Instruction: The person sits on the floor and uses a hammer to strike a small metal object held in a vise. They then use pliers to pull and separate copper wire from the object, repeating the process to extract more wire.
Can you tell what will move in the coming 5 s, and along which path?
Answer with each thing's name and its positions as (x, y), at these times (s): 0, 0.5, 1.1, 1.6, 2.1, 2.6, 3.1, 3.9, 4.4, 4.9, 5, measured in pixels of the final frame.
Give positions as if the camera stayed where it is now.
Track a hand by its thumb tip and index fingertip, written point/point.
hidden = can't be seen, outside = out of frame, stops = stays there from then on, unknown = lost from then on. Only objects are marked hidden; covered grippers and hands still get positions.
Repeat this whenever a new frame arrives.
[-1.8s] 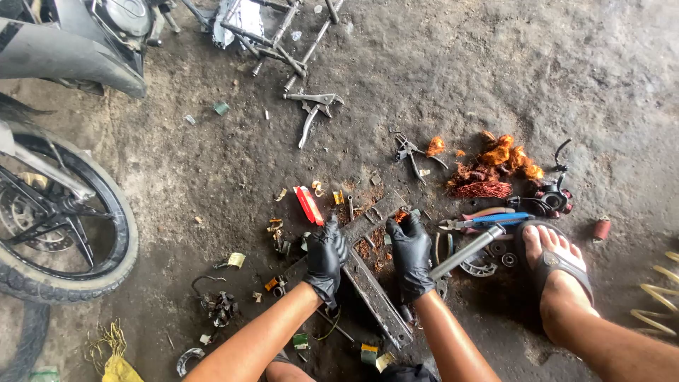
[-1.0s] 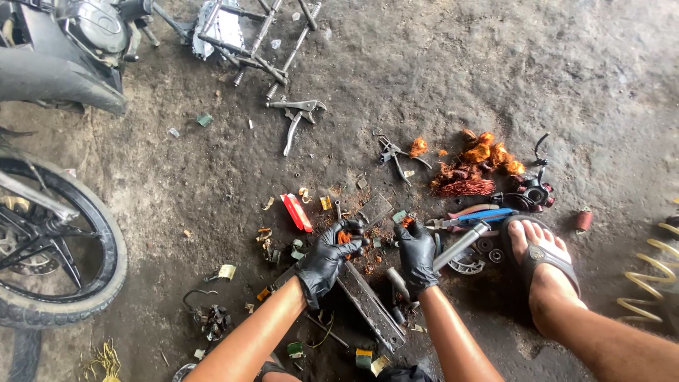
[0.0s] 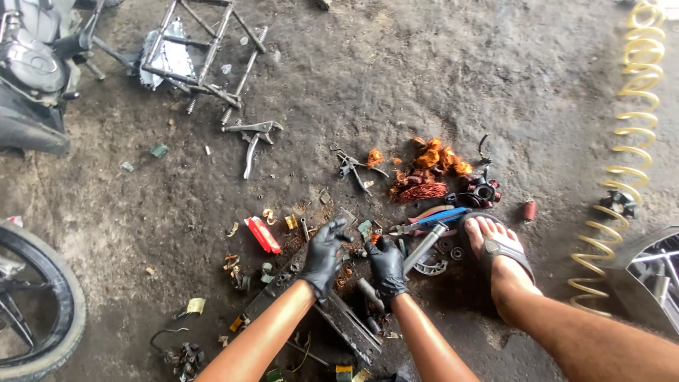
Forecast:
small copper coil on metal core: (375, 238) (370, 235) (280, 268) (272, 273) (277, 271) (274, 271) (281, 262) (275, 269) stops
loose wad of copper wire: (342, 238) (414, 168) (389, 165) stops
left hand: (337, 242)/(344, 219) (379, 183)/(365, 161) (270, 258)/(273, 238) (266, 279)/(262, 255) (267, 278)/(260, 250) (258, 271)/(255, 247) (268, 285)/(252, 264) (263, 297)/(261, 280) (263, 294)/(256, 283) (267, 285)/(262, 272) (273, 287)/(267, 273)
right hand: (367, 242)/(374, 239) (364, 240)/(365, 236) (290, 276)/(287, 255) (278, 285)/(284, 273) (289, 279)/(291, 269) (288, 283)/(293, 262) (293, 278)/(295, 256) (288, 289)/(289, 270) (288, 291)/(288, 274) (288, 291)/(287, 270) (290, 288)/(291, 268)

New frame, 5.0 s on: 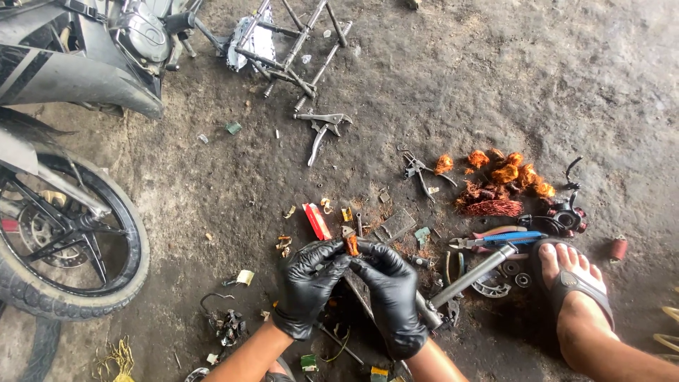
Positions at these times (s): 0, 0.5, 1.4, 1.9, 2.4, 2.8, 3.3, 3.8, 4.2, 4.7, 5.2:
left hand: (345, 257)/(342, 242) (345, 251)/(345, 241) (340, 246)/(342, 238) (344, 242)/(343, 233) (335, 246)/(338, 242) (340, 245)/(343, 237) (337, 250)/(338, 242) (346, 263)/(348, 244) (345, 263)/(345, 247) (340, 257)/(335, 249) (342, 267)/(344, 251)
right hand: (358, 263)/(361, 245) (357, 261)/(361, 244) (355, 258)/(357, 245) (357, 259)/(360, 244) (354, 260)/(357, 248) (360, 260)/(357, 249) (356, 257)/(351, 251) (364, 257)/(360, 251) (355, 261)/(352, 253) (357, 263)/(346, 250) (354, 269)/(353, 255)

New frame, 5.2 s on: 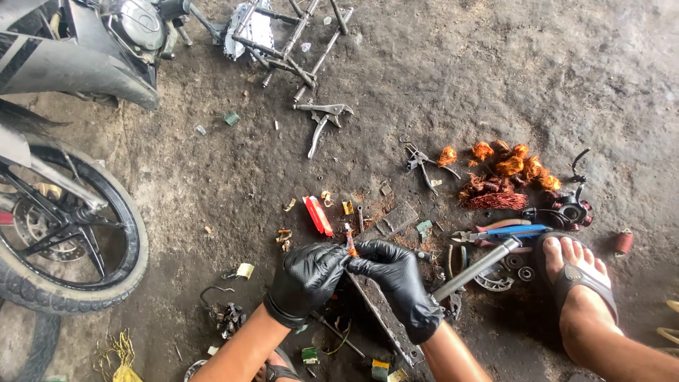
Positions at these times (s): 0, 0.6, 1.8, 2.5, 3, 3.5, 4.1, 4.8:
small copper coil on metal core: (352, 247) (345, 247) (352, 241) (357, 272) (412, 258) (354, 243) hidden hidden
left hand: (342, 263)/(345, 248) (340, 250)/(337, 238) (330, 246)/(328, 240) (333, 240)/(330, 233) (308, 227)/(306, 224) (349, 248)/(349, 240) (346, 250)/(348, 239) (346, 258)/(352, 251)
right hand: (354, 265)/(353, 251) (357, 258)/(350, 246) (369, 243)/(354, 250) (368, 264)/(354, 250) (414, 222)/(410, 234) (363, 255)/(359, 243) (355, 260)/(349, 237) (366, 263)/(359, 254)

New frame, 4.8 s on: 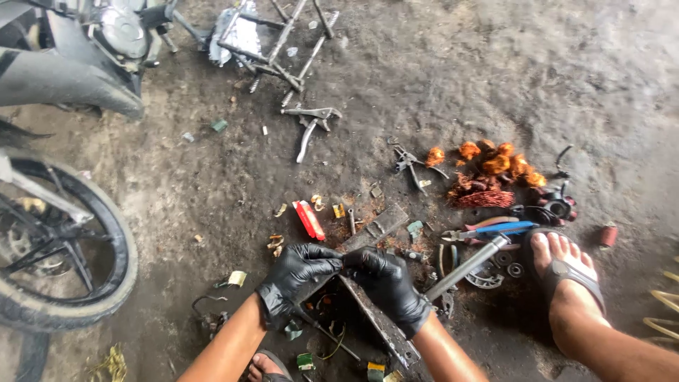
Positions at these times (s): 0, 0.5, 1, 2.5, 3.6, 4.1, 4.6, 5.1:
small copper coil on metal core: hidden hidden (412, 241) (343, 247) (345, 244) (349, 241) stops
left hand: (334, 265)/(339, 258) (375, 245)/(375, 223) (386, 265)/(379, 237) (335, 247)/(344, 244) (333, 246)/(349, 236) (336, 244)/(342, 231) (341, 244)/(346, 237) (343, 245)/(346, 240)
right hand: (354, 270)/(346, 262) (391, 230)/(394, 221) (432, 212)/(424, 209) (349, 263)/(348, 249) (346, 262)/(351, 249) (343, 262)/(357, 249) (345, 268)/(353, 256) (340, 269)/(349, 257)

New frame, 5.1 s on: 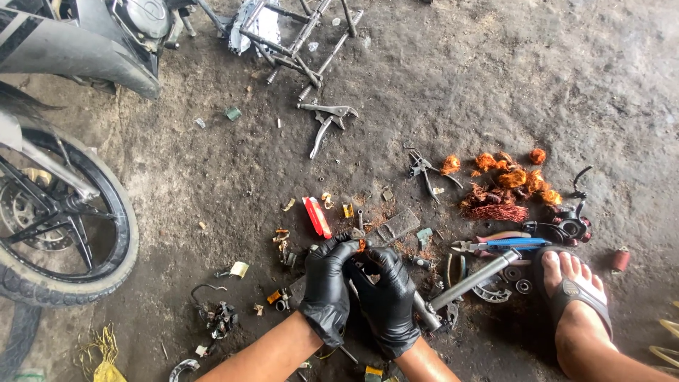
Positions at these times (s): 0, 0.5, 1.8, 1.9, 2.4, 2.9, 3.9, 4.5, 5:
small copper coil on metal core: (362, 245) (362, 243) (359, 236) (359, 236) (360, 239) (359, 235) (367, 262) stops
left hand: (353, 245)/(356, 240) (355, 245)/(360, 241) (354, 237)/(361, 232) (354, 239)/(361, 233) (354, 239)/(359, 239) (350, 239)/(354, 223) (368, 289)/(367, 249) (368, 280)/(363, 251) (369, 281)/(362, 256)
right hand: (349, 269)/(360, 257) (351, 268)/(362, 257) (358, 266)/(365, 248) (356, 265)/(366, 249) (353, 269)/(362, 253) (357, 265)/(365, 246) (380, 253)/(369, 247) (378, 257)/(372, 251) (374, 258)/(365, 247)

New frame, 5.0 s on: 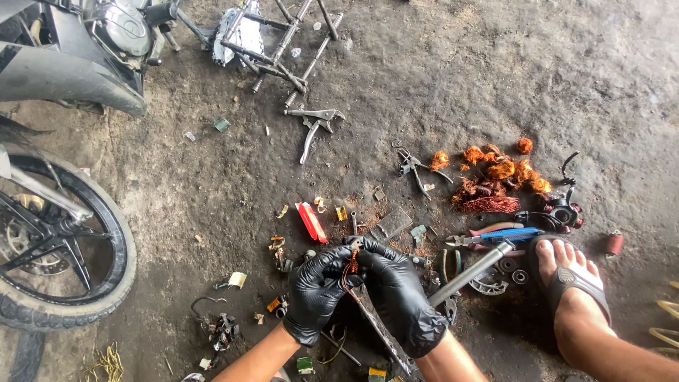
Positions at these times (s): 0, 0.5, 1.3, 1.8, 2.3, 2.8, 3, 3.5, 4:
small copper coil on metal core: (353, 257) (351, 257) (349, 249) (355, 246) (351, 245) (346, 248) (341, 251) (344, 243) (343, 246)
left hand: (357, 277)/(349, 253) (354, 277)/(346, 252) (349, 266)/(343, 244) (344, 260)/(348, 245) (340, 255)/(343, 244) (323, 254)/(332, 240) (317, 248)/(328, 238) (331, 248)/(338, 234) (333, 253)/(354, 241)
right hand: (361, 254)/(352, 244) (356, 257)/(348, 248) (364, 247)/(357, 236) (368, 244)/(366, 227) (365, 255)/(359, 245) (364, 260)/(356, 236) (355, 269)/(351, 245) (353, 268)/(355, 246) (346, 270)/(348, 249)

